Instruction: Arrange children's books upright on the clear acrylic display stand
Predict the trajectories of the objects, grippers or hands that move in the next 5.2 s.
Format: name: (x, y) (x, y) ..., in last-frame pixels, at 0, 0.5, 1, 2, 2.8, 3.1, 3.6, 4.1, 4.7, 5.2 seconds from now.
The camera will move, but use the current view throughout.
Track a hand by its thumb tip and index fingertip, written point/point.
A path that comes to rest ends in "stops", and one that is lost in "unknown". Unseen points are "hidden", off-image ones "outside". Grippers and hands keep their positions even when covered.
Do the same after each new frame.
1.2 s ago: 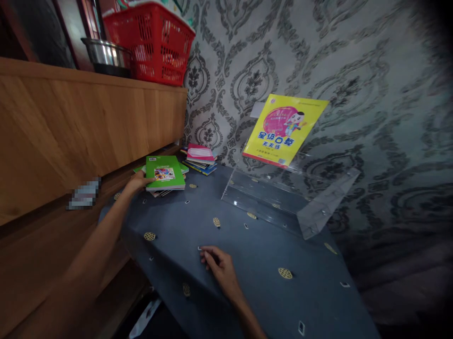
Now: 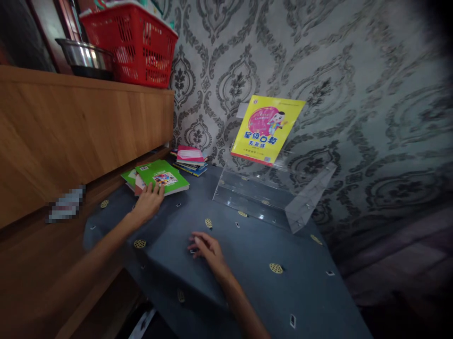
green Journey to the West book: (162, 177) (185, 203) (213, 233) (224, 246) (224, 248) (225, 247) (225, 243) (232, 246) (236, 237) (228, 229)
left hand: (158, 196)/(164, 185) (192, 232)/(203, 224) (195, 248)/(208, 238) (211, 229)/(213, 217) (208, 230)/(208, 221) (220, 280)/(228, 249) (218, 266)/(225, 258) (224, 265)/(221, 262) (215, 228)/(209, 234) (209, 212)/(202, 218)
right hand: (195, 237)/(190, 234) (202, 213)/(203, 215) (237, 240)/(236, 237) (234, 235)/(240, 226) (237, 274)/(244, 253) (231, 285)/(243, 256) (236, 274)/(242, 257) (256, 277)/(254, 258) (260, 257)/(252, 249) (243, 235)/(236, 230)

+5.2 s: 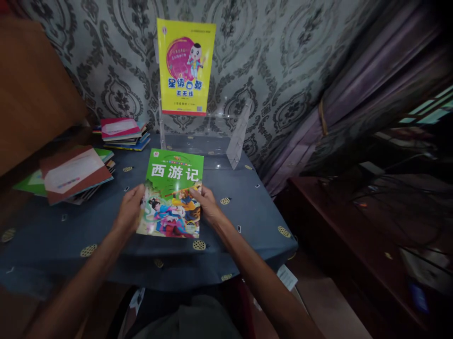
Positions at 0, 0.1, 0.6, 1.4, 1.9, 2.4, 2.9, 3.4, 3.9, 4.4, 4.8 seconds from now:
green Journey to the West book: (172, 192) (177, 197) (180, 205) stops
left hand: (149, 185)/(149, 193) (155, 190)/(154, 197) (160, 191)/(161, 192) (166, 187)/(169, 179) (165, 187)/(168, 179) (164, 187)/(167, 179) (175, 207)/(177, 197) (179, 217)/(181, 205) (178, 217)/(182, 206) (178, 216)/(182, 206) (192, 223)/(188, 207)
right hand: (188, 191)/(185, 189) (190, 189)/(190, 187) (196, 196)/(198, 193) (181, 184)/(185, 176) (190, 196)/(191, 185) (185, 213)/(189, 197) (185, 220)/(189, 203) (185, 221)/(189, 204) (184, 211)/(182, 202) (165, 188)/(164, 181) (189, 188)/(188, 180)

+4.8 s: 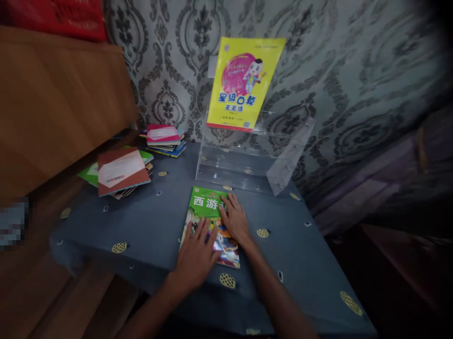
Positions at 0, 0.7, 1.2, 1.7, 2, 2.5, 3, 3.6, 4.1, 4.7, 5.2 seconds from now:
left hand: (220, 249)/(218, 228) (222, 268)/(236, 264) (220, 266)/(225, 265) (198, 228)/(197, 214) (198, 229)/(197, 215) (195, 228)/(198, 216) (195, 226)/(196, 213) stops
right hand: (220, 206)/(220, 196) (225, 224)/(223, 211) (225, 242)/(220, 229) (223, 239)/(222, 223) stops

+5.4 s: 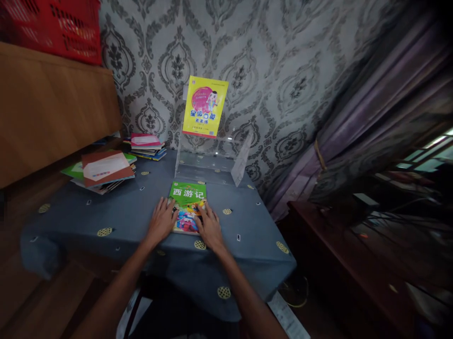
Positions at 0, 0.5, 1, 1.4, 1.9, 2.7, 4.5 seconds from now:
green Journey to the West book: (186, 207) (186, 207) (186, 207) (186, 207) (189, 205) (191, 202) (197, 188)
left hand: (176, 211)/(175, 201) (175, 212)/(175, 201) (178, 212)/(177, 202) (179, 202)/(179, 193) (177, 188)/(176, 191) (178, 185)/(176, 189) unknown
right hand: (196, 217)/(196, 206) (175, 199)/(172, 194) (191, 190)/(194, 185) (197, 193)/(197, 187) (196, 191)/(197, 186) unknown

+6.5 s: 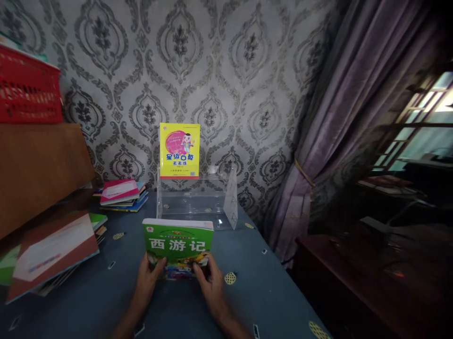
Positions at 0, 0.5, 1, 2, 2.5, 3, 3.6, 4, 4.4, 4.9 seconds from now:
green Journey to the West book: (179, 254) (180, 254) (180, 253) (180, 255) (176, 254) (183, 251) (178, 248) (183, 157) (179, 136) (182, 142)
right hand: (194, 263)/(194, 259) (196, 263)/(195, 257) (196, 263)/(194, 257) (202, 264)/(200, 253) (201, 262)/(197, 253) (199, 262)/(199, 252) (194, 253)/(194, 246) (199, 160)/(203, 158) (195, 139)/(198, 136) (196, 145)/(197, 143)

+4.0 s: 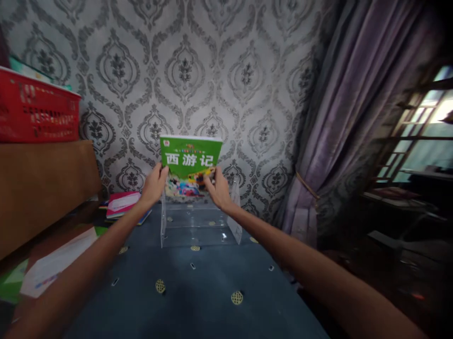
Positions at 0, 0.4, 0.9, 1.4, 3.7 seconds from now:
green Journey to the West book: (189, 172) (185, 152) (187, 157) (187, 161) (185, 167)
left hand: (168, 167)/(168, 173) (171, 148)/(170, 152) (173, 153)/(171, 160) (172, 156)/(169, 162) (173, 169)/(172, 169)
right hand: (205, 175)/(208, 174) (200, 155)/(203, 152) (200, 160)/(201, 158) (199, 163)/(201, 164) (198, 173)/(200, 170)

